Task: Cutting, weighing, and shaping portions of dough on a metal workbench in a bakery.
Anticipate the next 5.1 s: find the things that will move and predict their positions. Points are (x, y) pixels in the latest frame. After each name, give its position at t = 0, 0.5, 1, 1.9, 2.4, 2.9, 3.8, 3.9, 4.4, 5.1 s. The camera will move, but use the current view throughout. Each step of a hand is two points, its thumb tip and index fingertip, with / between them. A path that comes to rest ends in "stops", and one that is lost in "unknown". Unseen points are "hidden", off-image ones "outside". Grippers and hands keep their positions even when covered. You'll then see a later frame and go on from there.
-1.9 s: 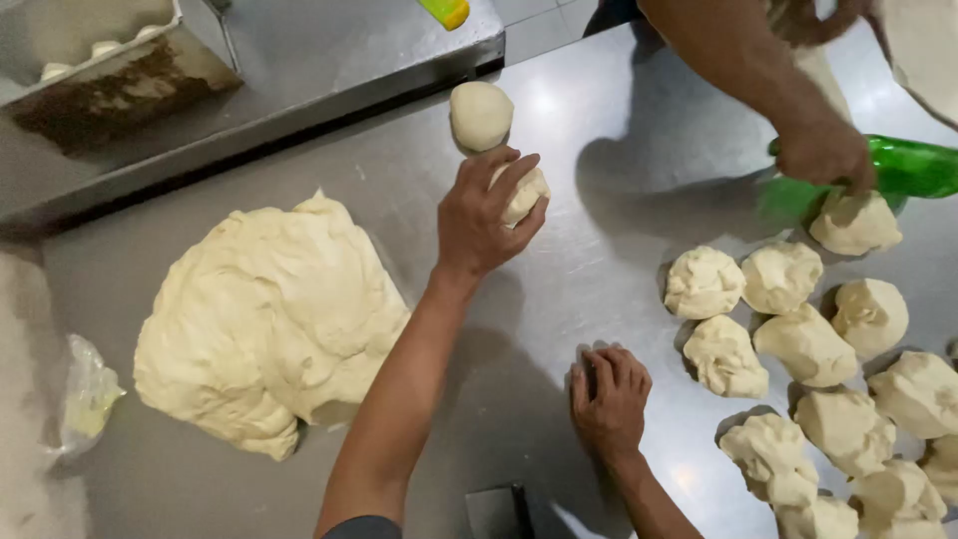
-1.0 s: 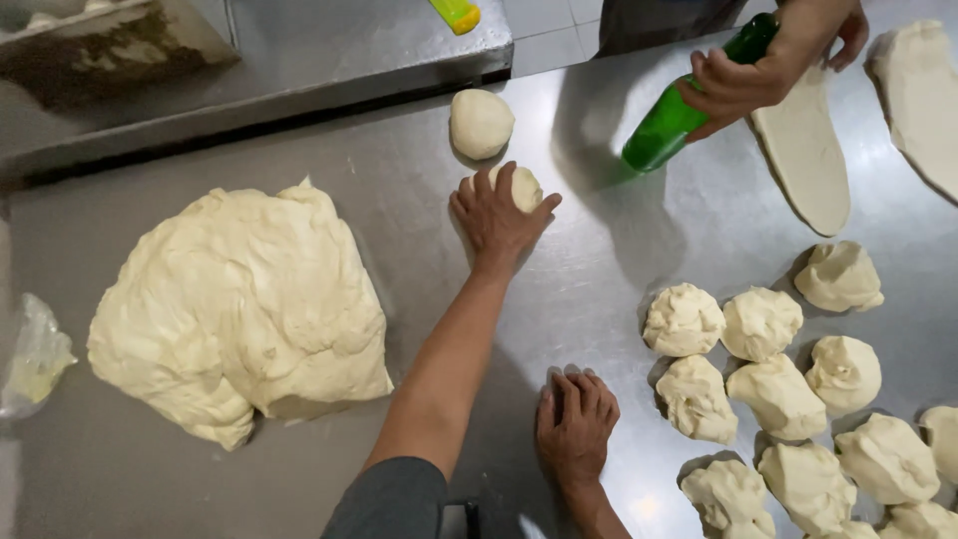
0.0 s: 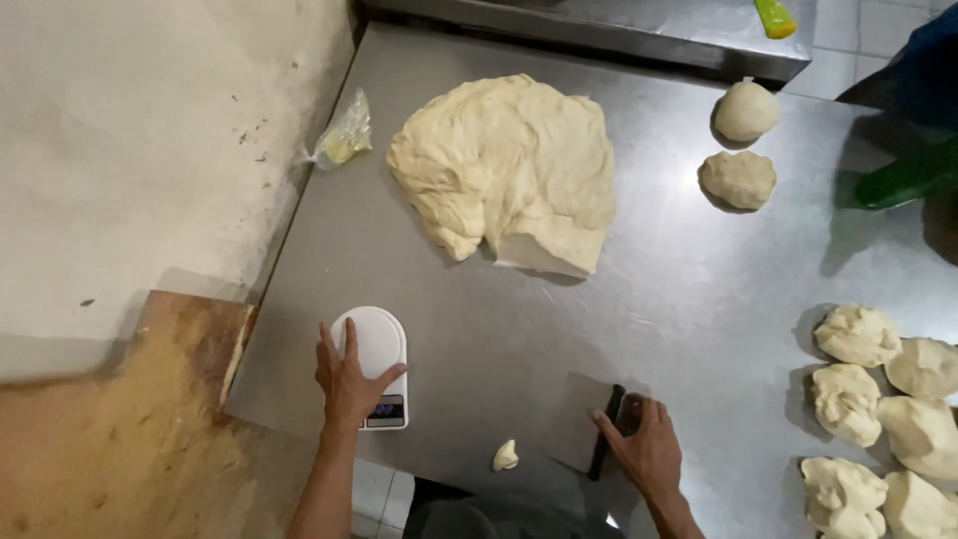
metal dough scraper with black handle: (590, 427) (643, 418) (600, 371) (490, 78) (510, 113) (483, 128) (511, 232) (543, 293) (669, 443) (584, 392)
cut dough portion: hidden hidden hidden hidden (433, 156) (421, 149) (393, 246) (428, 279) (551, 391) (541, 398)
left hand: (404, 371)/(346, 320) (521, 496)/(537, 489) (498, 376)/(514, 357) (460, 120)/(460, 104) (429, 149)/(415, 152) (428, 152)/(414, 144) (409, 257)/(383, 244) (439, 290)/(412, 273) (517, 429)/(480, 373) (547, 424)/(552, 372)
right hand: (602, 408)/(632, 406) (659, 401)/(681, 411) (588, 334)/(591, 342) (468, 92)/(484, 61) (489, 99)/(505, 72) (465, 136)/(477, 112) (502, 211)/(502, 212) (537, 269)/(523, 273) (674, 423)/(682, 419) (584, 407)/(608, 384)

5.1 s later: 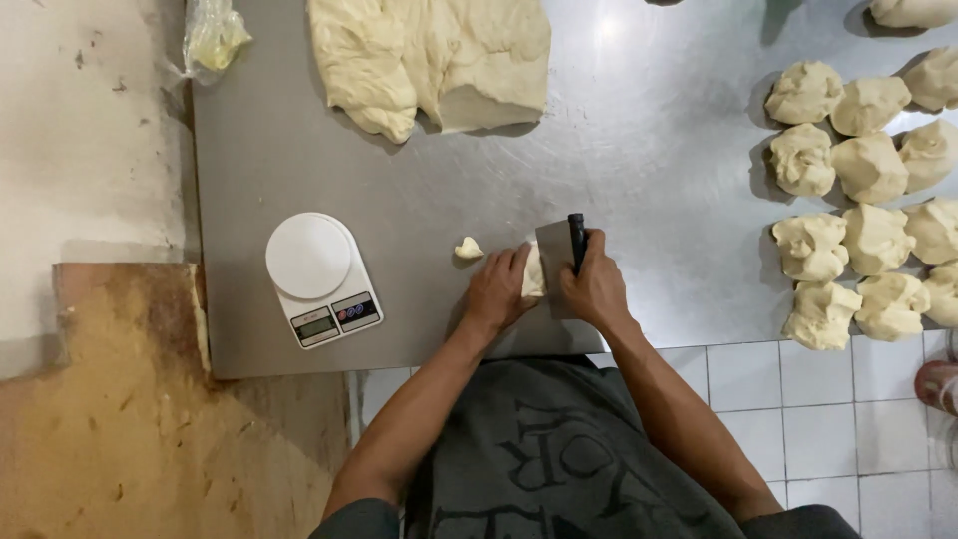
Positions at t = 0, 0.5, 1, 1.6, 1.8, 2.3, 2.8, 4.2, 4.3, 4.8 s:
metal dough scraper with black handle: (563, 258) (531, 247) (539, 254) (538, 264) (536, 269) (573, 258) (509, 261) (546, 270) (545, 270) (493, 267)
cut dough portion: (524, 273) (510, 276) (320, 260) (288, 261) stops
small dough scrap: (469, 249) (469, 249) (469, 249) (455, 243) (342, 244) hidden hidden hidden hidden hidden
small dough lump: hidden (574, 253) (574, 253) (550, 259) (543, 261) (524, 266) (518, 255) (503, 249) (498, 255) (532, 262)
left hand: (537, 297)/(528, 244) (515, 296)/(514, 256) (356, 276)/(301, 218) (468, 256)/(473, 245) (346, 259)/(343, 240) (553, 304)/(523, 266) (496, 291)/(489, 282) (505, 266)/(503, 251) (503, 268)/(501, 253) (478, 283)/(478, 273)
right hand: (569, 268)/(587, 237) (527, 259)/(546, 248) (538, 265)/(557, 240) (524, 263)/(549, 247) (521, 263)/(544, 248) (570, 240)/(562, 238) (515, 275)/(526, 242) (532, 262)/(550, 241) (530, 265)/(552, 248) (492, 278)/(507, 247)

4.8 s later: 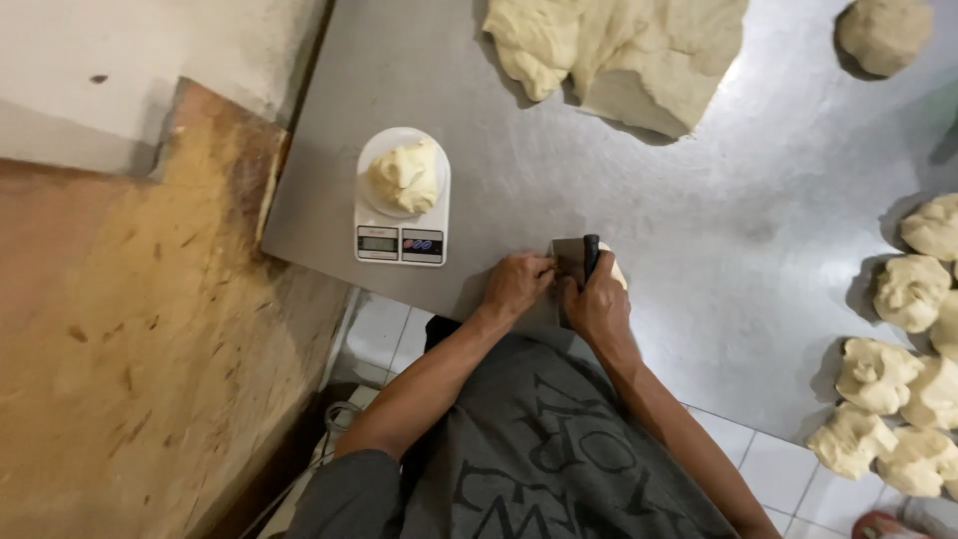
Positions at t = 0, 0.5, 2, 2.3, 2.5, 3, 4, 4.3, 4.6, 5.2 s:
metal dough scraper with black handle: (575, 266) (577, 275) (581, 292) (634, 325) (652, 339) (690, 371) (766, 488) (797, 454) (785, 376) (652, 171)
cut dough portion: (404, 175) (404, 175) (430, 187) (413, 173) (446, 181) (598, 215) outside stops
left hand: (550, 275)/(552, 265) (418, 166)/(402, 152) (454, 212)/(432, 164) (424, 154)/(398, 154) unknown
right hand: (569, 277)/(598, 254) (566, 278)/(596, 259) (583, 286)/(606, 275) (640, 312)/(654, 307) (661, 328)/(674, 325) (711, 369)/(705, 365) (794, 481)/(766, 478) (813, 441)/(801, 436) (796, 362)/(796, 355) (649, 177)/(680, 151)

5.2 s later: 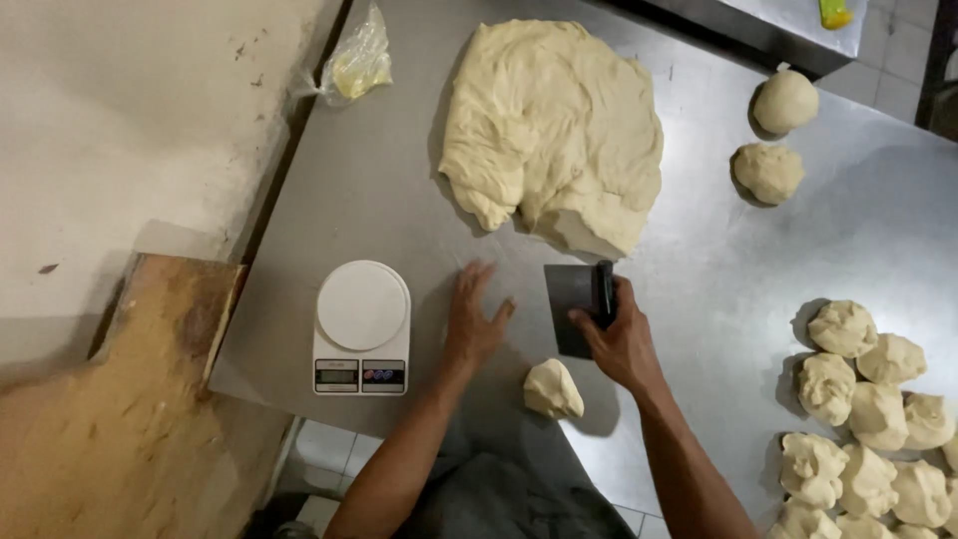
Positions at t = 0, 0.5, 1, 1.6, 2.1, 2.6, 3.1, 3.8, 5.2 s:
metal dough scraper with black handle: (579, 304) (450, 137) (440, 151) (490, 155) (492, 181) (528, 183) (523, 216) (565, 194) (635, 268)
small dough lump: (552, 389) (552, 389) (552, 389) (552, 389) (552, 389) (552, 389) (552, 389) (544, 370) (422, 235)
long dough strip: hidden hidden hidden (488, 205) (504, 212) (520, 228) (529, 254) (534, 250) (556, 259)
left hand: (514, 300)/(492, 265) (475, 187)/(441, 166) (478, 189)/(451, 172) (495, 230)/(471, 206) (521, 242)/(499, 201) (532, 251)/(517, 207) (552, 302)/(544, 261) (551, 390)/(562, 371) (534, 318)/(517, 259)
right hand: (577, 312)/(604, 285) (460, 147)/(458, 123) (453, 160)/(458, 142) (496, 160)/(510, 147) (494, 187)/(509, 175) (531, 184)/(547, 172) (526, 218)/(540, 209) (558, 203)/(584, 196) (634, 250)/(625, 262)

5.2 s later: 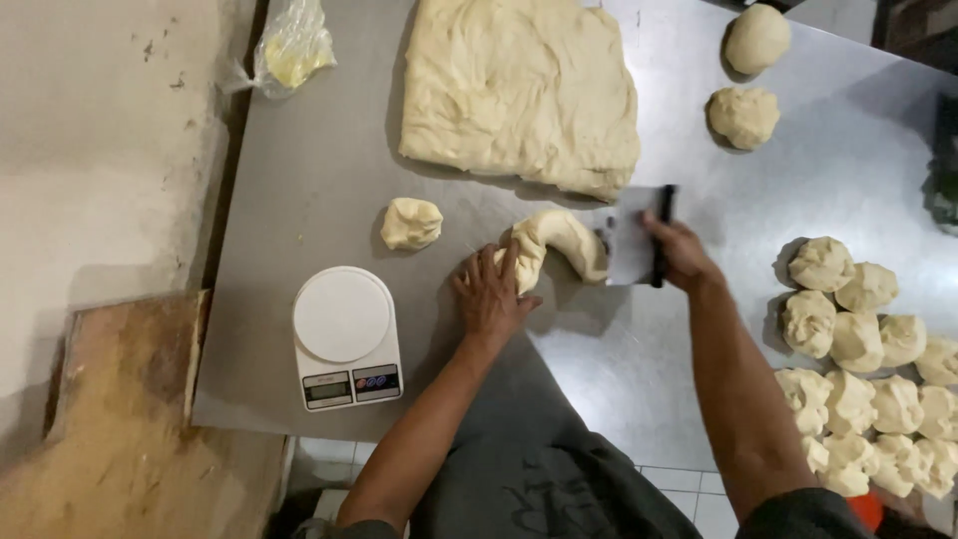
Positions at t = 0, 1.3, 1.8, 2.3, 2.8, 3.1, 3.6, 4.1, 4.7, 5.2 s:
metal dough scraper with black handle: (639, 237) (562, 411) (551, 397) (575, 422) (584, 429) (549, 409) (534, 406) (585, 421) (555, 387) (535, 412)
long dough strip: (554, 237) (627, 426) (627, 426) (627, 426) (623, 439) (616, 448) (614, 500) stops
cut dough portion: hidden (513, 412) (508, 411) (344, 346) (317, 346) stops
left hand: (535, 304)/(511, 244) (514, 433)/(519, 389) (518, 425)/(512, 387) (395, 369)/(354, 308) (533, 416)/(527, 398) (516, 424)/(511, 405) (379, 383)/(368, 369) (523, 406)/(544, 386) (524, 407)/(529, 392) (345, 359)/(317, 333)
right hand: (637, 219)/(628, 230) (555, 413)/(578, 402) (540, 387)/(559, 378) (576, 407)/(577, 393) (575, 416)/(589, 401) (548, 419)/(572, 398) (521, 401)/(546, 389) (577, 408)/(590, 392) (540, 394)/(571, 386) (523, 403)/(545, 388)

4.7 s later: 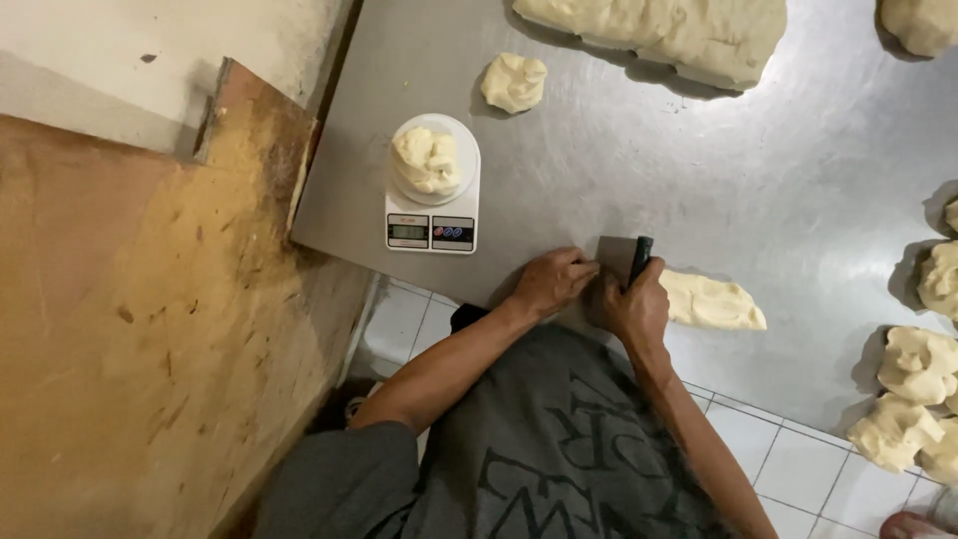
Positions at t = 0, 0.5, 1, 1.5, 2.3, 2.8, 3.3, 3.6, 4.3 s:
metal dough scraper with black handle: (624, 269) (601, 287) (650, 300) (625, 285) (599, 280) (644, 292) (629, 291) (613, 267) (634, 279)
left hand: (591, 279)/(598, 267) (442, 171)/(422, 139) (601, 283)/(609, 270) (593, 281)/(594, 270) (436, 167)/(419, 144) (594, 282)/(601, 269) (594, 273)/(588, 273) (575, 255)/(574, 251) (574, 270)/(589, 249)
right hand: (607, 275)/(641, 270) (592, 273)/(614, 267) (641, 288)/(661, 279) (612, 286)/(645, 281) (587, 277)/(614, 276) (633, 283)/(651, 274) (613, 290)/(647, 283) (598, 267)/(631, 261) (625, 270)/(639, 258)

